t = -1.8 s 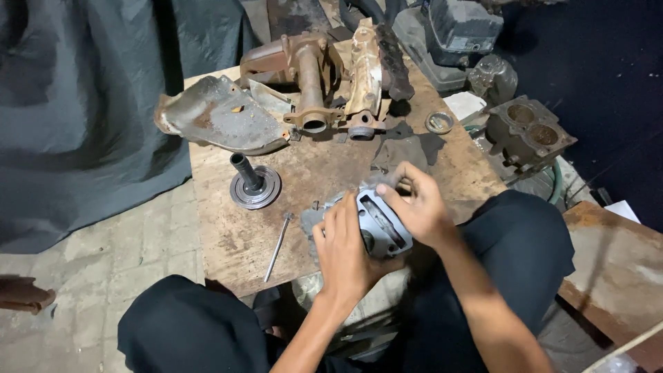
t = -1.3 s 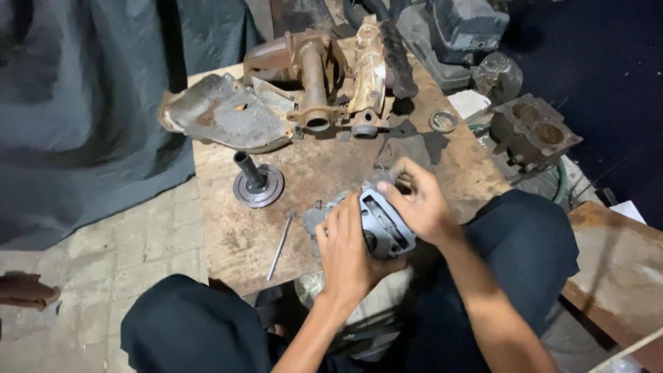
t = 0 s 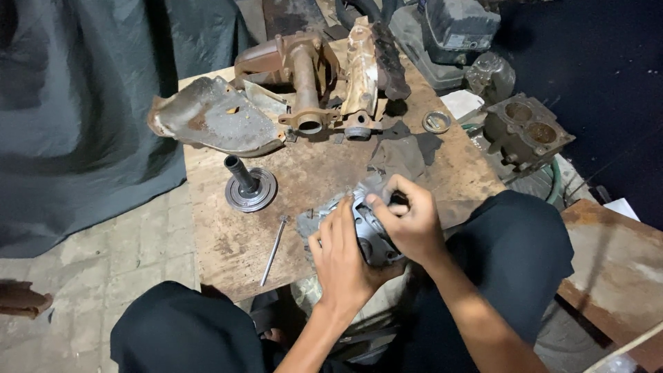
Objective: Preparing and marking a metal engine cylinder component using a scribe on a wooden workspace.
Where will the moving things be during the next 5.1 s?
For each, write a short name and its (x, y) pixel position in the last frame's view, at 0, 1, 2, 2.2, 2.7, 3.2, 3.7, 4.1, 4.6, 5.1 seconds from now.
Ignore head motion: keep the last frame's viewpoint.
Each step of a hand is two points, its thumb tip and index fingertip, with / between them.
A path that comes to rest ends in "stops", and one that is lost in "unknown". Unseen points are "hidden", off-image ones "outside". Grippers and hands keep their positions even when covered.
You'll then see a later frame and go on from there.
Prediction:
small gray sandpaper piece: (372, 191) (373, 191) (369, 193) (375, 186) (377, 185) (404, 186) (379, 187) (372, 181) (366, 184) (368, 186)
left hand: (401, 271)/(352, 202) (402, 271)/(354, 203) (403, 270)/(354, 202) (401, 270)/(355, 201) (405, 271)/(354, 200) (402, 267)/(353, 196) (398, 251)/(345, 192) (403, 256)/(350, 195) (403, 258)/(351, 197) (399, 261)/(348, 195)
right hand: (373, 204)/(384, 207) (375, 204)/(385, 207) (370, 210)/(374, 186) (378, 199)/(380, 182) (388, 196)/(393, 179) (404, 197)/(405, 182) (379, 201)/(382, 195) (365, 187)/(370, 176) (363, 188)/(370, 192) (367, 195)/(369, 190)

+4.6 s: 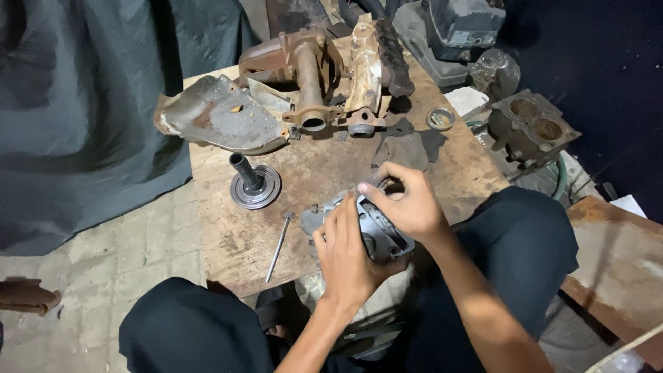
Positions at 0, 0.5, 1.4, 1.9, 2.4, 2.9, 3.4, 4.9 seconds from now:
small gray sandpaper piece: (370, 182) (372, 185) (373, 175) (360, 174) (353, 181) (362, 172) (376, 158) (367, 178)
left hand: (406, 257)/(354, 195) (403, 260)/(351, 194) (401, 252)/(348, 189) (404, 256)/(339, 197) (403, 254)/(342, 200) (400, 250)/(351, 208) (405, 255)/(345, 201) (407, 254)/(345, 198)
right hand: (366, 187)/(373, 190) (371, 194)/(372, 189) (371, 183)/(371, 171) (360, 188)/(358, 182) (352, 197)/(359, 184) (359, 185)/(367, 184) (373, 174)/(382, 172) (369, 194)/(367, 186)

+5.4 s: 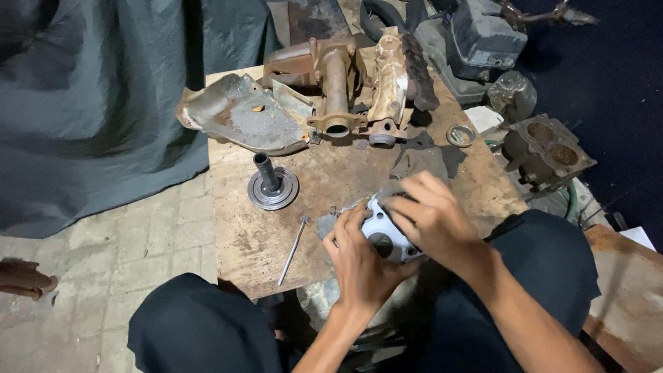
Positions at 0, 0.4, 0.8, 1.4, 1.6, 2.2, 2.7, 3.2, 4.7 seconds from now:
silver engine cylinder block: (387, 234) (389, 231) (392, 231) (400, 241) (406, 238) (410, 237) (405, 230) (411, 231) (406, 234)
small gray sandpaper piece: (390, 191) (394, 184) (389, 171) (396, 186) (401, 189) (409, 189) (404, 184) (417, 179) (404, 185)
left hand: (424, 265)/(364, 205) (422, 261)/(363, 206) (424, 264)/(366, 206) (425, 285)/(377, 209) (435, 283)/(394, 211) (431, 278)/(396, 219) (433, 268)/(390, 210) (438, 271)/(396, 214) (433, 272)/(391, 220)
right hand: (392, 211)/(383, 198) (392, 197)/(383, 187) (392, 182)/(392, 179) (405, 198)/(397, 199) (410, 201)/(403, 201) (417, 199)/(407, 202) (406, 196)/(402, 190) (422, 193)/(419, 187) (412, 193)/(405, 184)

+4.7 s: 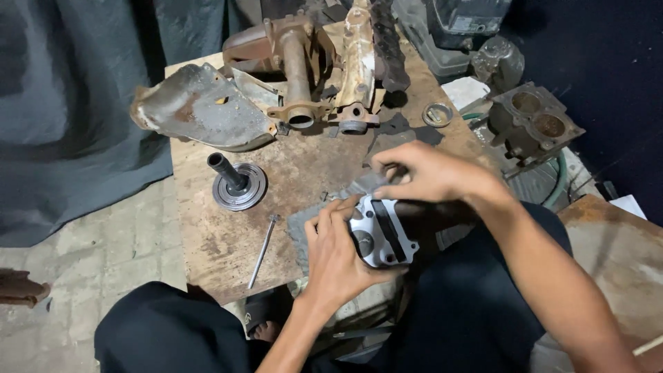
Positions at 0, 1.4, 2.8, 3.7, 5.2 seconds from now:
silver engine cylinder block: (376, 234) (372, 231) (378, 239) (371, 233) (343, 233)
small gray sandpaper piece: (373, 182) (372, 180) (377, 182) (365, 182) (339, 216)
left hand: (405, 273)/(360, 220) (403, 269)/(356, 216) (401, 280)/(360, 214) (401, 269)/(343, 197) (365, 277)/(306, 209)
right hand: (381, 191)/(376, 180) (376, 193)/(377, 186) (385, 194)/(381, 191) (366, 195)/(370, 190) (343, 224)/(343, 213)

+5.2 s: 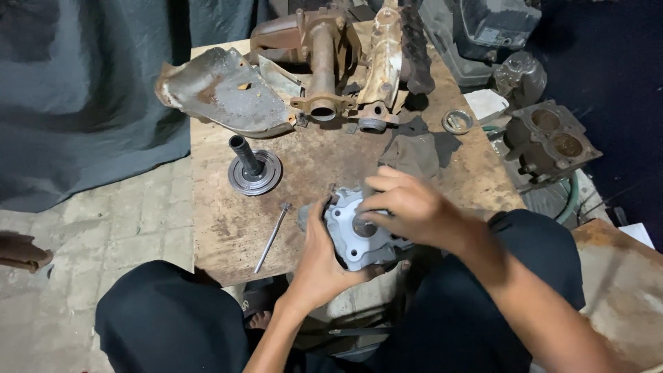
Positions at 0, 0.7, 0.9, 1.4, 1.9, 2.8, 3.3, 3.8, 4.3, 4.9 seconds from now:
silver engine cylinder block: (363, 226) (374, 227) (372, 223) (364, 198) (355, 197) (361, 196) stops
small gray sandpaper piece: (365, 207) (432, 169) (409, 174) (400, 148) (391, 147) (414, 169) (420, 172) stops
thin metal scribe: (270, 239) (270, 239) (270, 239) (270, 239) (270, 239) (282, 215) (376, 272) (392, 260) (417, 222) (428, 225)
gray work cloth: (307, 219) (351, 225) (366, 228) (408, 234) (376, 245) (374, 266) stops
left hand: (377, 272)/(323, 199) (378, 272)/(329, 200) (374, 267)/(331, 199) (384, 236)/(322, 190) (365, 248)/(304, 197) (273, 235)/(267, 230) (369, 256)/(367, 250) (387, 253)/(390, 242) (380, 245)/(333, 170) (368, 248)/(335, 167)
right hand: (363, 217)/(365, 205) (431, 172)/(430, 167) (403, 181)/(402, 185) (395, 152)/(389, 151) (389, 147)/(382, 136) (423, 174)/(418, 157) (383, 261)/(364, 245) (388, 249)/(389, 233) (409, 210)/(398, 219) (418, 207)/(411, 227)

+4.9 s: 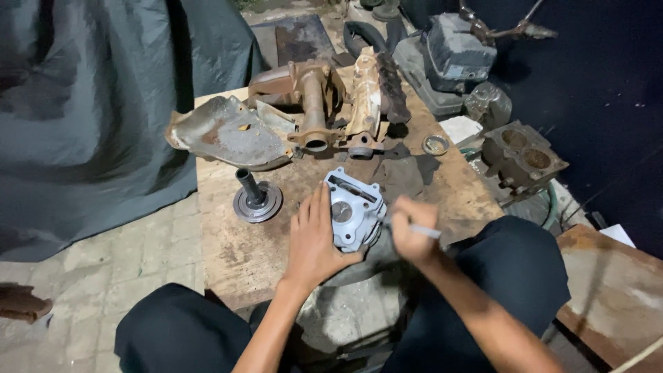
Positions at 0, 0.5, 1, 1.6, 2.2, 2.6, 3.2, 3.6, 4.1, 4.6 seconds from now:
thin metal scribe: (410, 227) (397, 240) (404, 219) (405, 195) (394, 191) (397, 185) (400, 185) (406, 221) (409, 233) (396, 259)
left hand: (361, 255)/(325, 183) (362, 253)/(325, 181) (360, 252)/(326, 179) (358, 253)/(325, 179) (358, 249)/(325, 175) (357, 253)/(327, 177) (360, 248)/(327, 176) (358, 247)/(328, 176) (360, 248)/(329, 175) (359, 254)/(342, 181)
right hand: (400, 212)/(396, 231) (391, 225)/(387, 244) (399, 206)/(396, 223) (395, 190)/(383, 204) (381, 195)/(371, 205) (391, 182)/(377, 195) (393, 182)/(383, 195) (390, 203)/(395, 224) (387, 210)/(393, 229) (370, 240)/(390, 253)

